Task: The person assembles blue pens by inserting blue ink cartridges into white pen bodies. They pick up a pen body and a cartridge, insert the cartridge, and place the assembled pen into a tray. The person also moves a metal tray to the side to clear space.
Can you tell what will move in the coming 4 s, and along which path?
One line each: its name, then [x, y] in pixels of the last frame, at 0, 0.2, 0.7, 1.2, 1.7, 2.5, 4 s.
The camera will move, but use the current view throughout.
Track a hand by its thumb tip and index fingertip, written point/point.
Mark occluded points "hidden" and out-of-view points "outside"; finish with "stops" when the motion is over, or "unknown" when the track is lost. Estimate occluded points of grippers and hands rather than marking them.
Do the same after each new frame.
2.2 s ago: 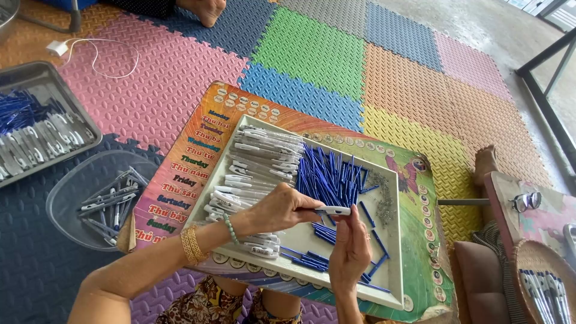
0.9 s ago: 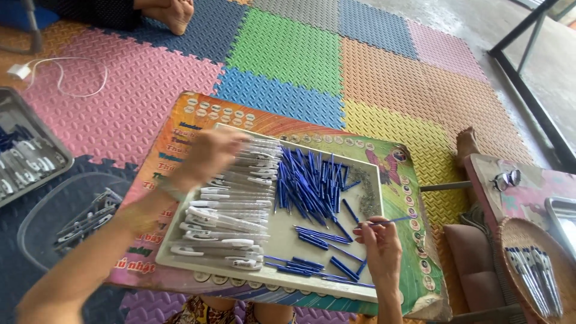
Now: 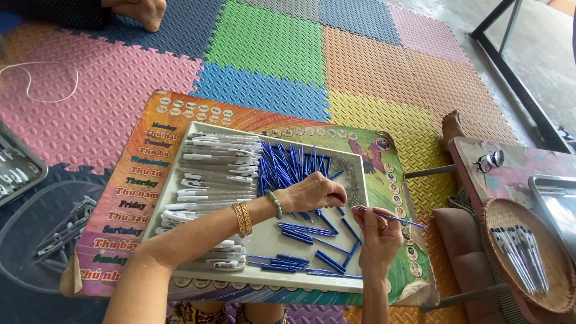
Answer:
thin blue ink cartridge: [392, 218] [381, 217] [372, 220] [345, 216] [338, 208] [314, 195] hidden
white pen body: hidden hidden hidden hidden hidden [255, 189] [268, 196]
left hand: [343, 205]/[346, 202] [340, 208]/[343, 206] [334, 213]/[342, 208] [308, 213]/[314, 203] [241, 186]/[244, 170] [258, 201]/[262, 187] [274, 210]/[280, 196]
right hand: [369, 212]/[371, 210] [359, 213]/[362, 210] [349, 214]/[349, 211] [329, 218]/[324, 210] [320, 211]/[316, 203] [294, 198]/[291, 190] [311, 233]/[308, 222]

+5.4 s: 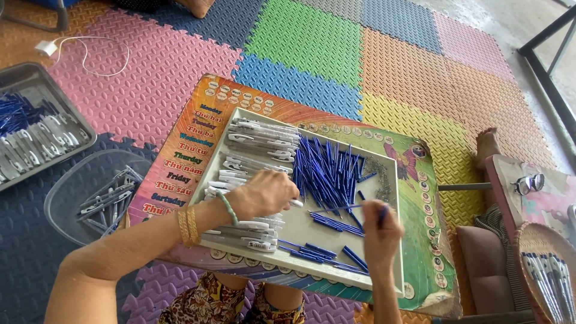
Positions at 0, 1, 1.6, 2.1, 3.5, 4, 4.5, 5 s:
thin blue ink cartridge: [345, 208] [342, 211] [358, 226] [351, 223] [348, 216] [354, 217] [357, 215] hidden
white pen body: [288, 201] [284, 198] [306, 211] [310, 209] [315, 196] [312, 208] [311, 207] [319, 193]
blue pen plunger: [383, 214] [390, 224] [407, 243] [397, 238] [387, 233] [397, 235] [404, 236] [361, 206]
left hand: [287, 206]/[287, 203] [286, 208]/[293, 199] [309, 215]/[301, 214] [314, 222]/[315, 215] [320, 212]/[324, 196] [316, 217]/[326, 207] [316, 216]/[328, 207] [325, 207]/[336, 189]
right hand: [366, 206]/[363, 207] [374, 215]/[368, 210] [392, 230]/[386, 226] [383, 228]/[377, 226] [380, 223]/[374, 222] [389, 224]/[383, 221] [393, 222]/[384, 222] [352, 218]/[345, 195]

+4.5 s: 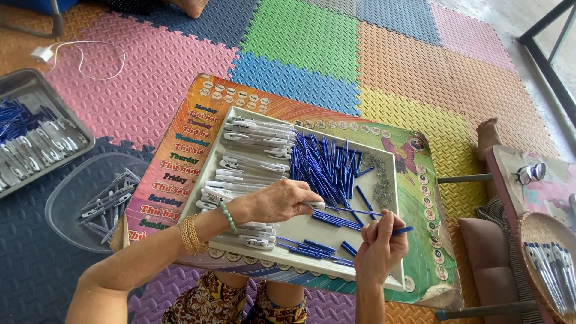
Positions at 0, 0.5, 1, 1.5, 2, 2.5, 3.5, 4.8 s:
white pen body: [308, 204] [314, 190] [313, 191] [313, 194] [313, 201] [315, 199] [313, 191] [317, 198]
blue pen plunger: [401, 230] [357, 201] [337, 198] [349, 206] [353, 204] [350, 201] hidden [341, 197]
left hand: [312, 213]/[325, 203] [320, 203]/[332, 185] [320, 204]/[332, 189] [323, 208]/[330, 200] [321, 211]/[331, 199] [321, 210]/[330, 197] [320, 204]/[326, 188] [320, 210]/[328, 194]
right hand: [390, 217]/[382, 217] [348, 214]/[341, 191] [335, 212]/[336, 193] [348, 210]/[347, 200] [355, 206]/[356, 191] [350, 203]/[353, 194] [334, 205]/[336, 190] [346, 197]/[342, 197]

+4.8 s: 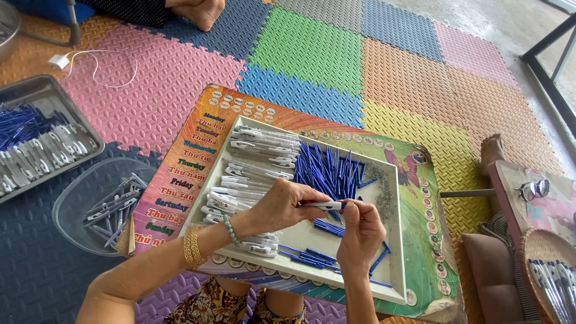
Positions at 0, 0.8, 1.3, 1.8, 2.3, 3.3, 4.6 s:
left hand: [324, 217]/[333, 201] [320, 215]/[328, 200] [319, 216]/[328, 201] [320, 220]/[326, 205] [317, 220]/[325, 202] [131, 197]/[115, 182] [306, 213]/[314, 211]
right hand: [350, 205]/[346, 205] [363, 202]/[356, 201] [355, 205]/[350, 207] [350, 209]/[348, 204] [335, 213]/[327, 211] [354, 243]/[348, 227] [342, 236]/[339, 222]

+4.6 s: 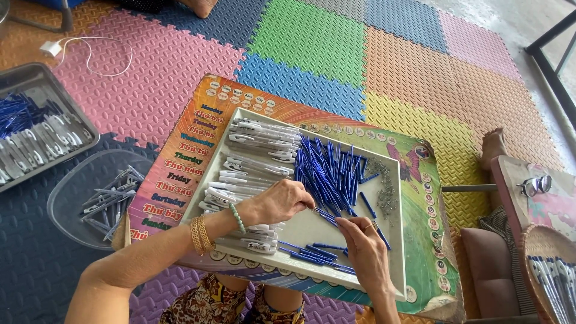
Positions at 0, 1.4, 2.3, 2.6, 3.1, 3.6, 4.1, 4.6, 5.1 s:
thin blue ink cartridge: [331, 218] [319, 201] hidden hidden hidden hidden hidden hidden hidden
white pen body: hidden [290, 187] [317, 184] [316, 183] [328, 207] [318, 208] [309, 205] stops
blue pen plunger: [382, 236] [382, 236] [382, 236] [381, 231] [337, 227] [363, 214] [349, 211] stops
left hand: [305, 209]/[313, 206] [281, 184]/[280, 178] [303, 195]/[315, 190] [304, 200]/[317, 189] [323, 226]/[324, 221] [307, 217]/[321, 204] [300, 215]/[312, 203] stops
right hand: [341, 233]/[338, 218] [326, 211]/[323, 199] [428, 209]/[436, 198] [397, 247]/[389, 230] [336, 236]/[335, 221] [368, 217]/[368, 198] [363, 216]/[360, 205] [353, 212]/[351, 203] [341, 210]/[340, 200]

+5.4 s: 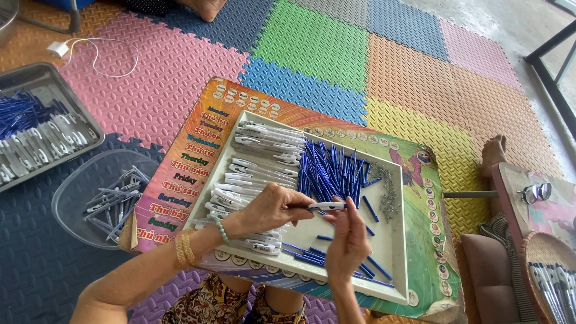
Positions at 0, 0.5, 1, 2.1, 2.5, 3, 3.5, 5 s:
white pen body: [320, 206] [319, 207] [318, 209] [157, 141] hidden hidden hidden hidden
thin blue ink cartridge: hidden hidden hidden [338, 220] [341, 218] [411, 233] [424, 262] [396, 251]
left hand: [311, 218]/[319, 207] [311, 215]/[320, 205] [309, 220]/[317, 211] [154, 153]/[157, 149] [140, 175]/[119, 154] [364, 223]/[367, 223] [368, 239]/[365, 231] [365, 243]/[367, 236]
right hand: [342, 215]/[343, 202] [344, 213]/[342, 201] [347, 209]/[344, 202] [351, 230]/[349, 220] [359, 231]/[352, 218] [410, 239]/[419, 221] [420, 262]/[411, 254] [385, 247]/[380, 242]

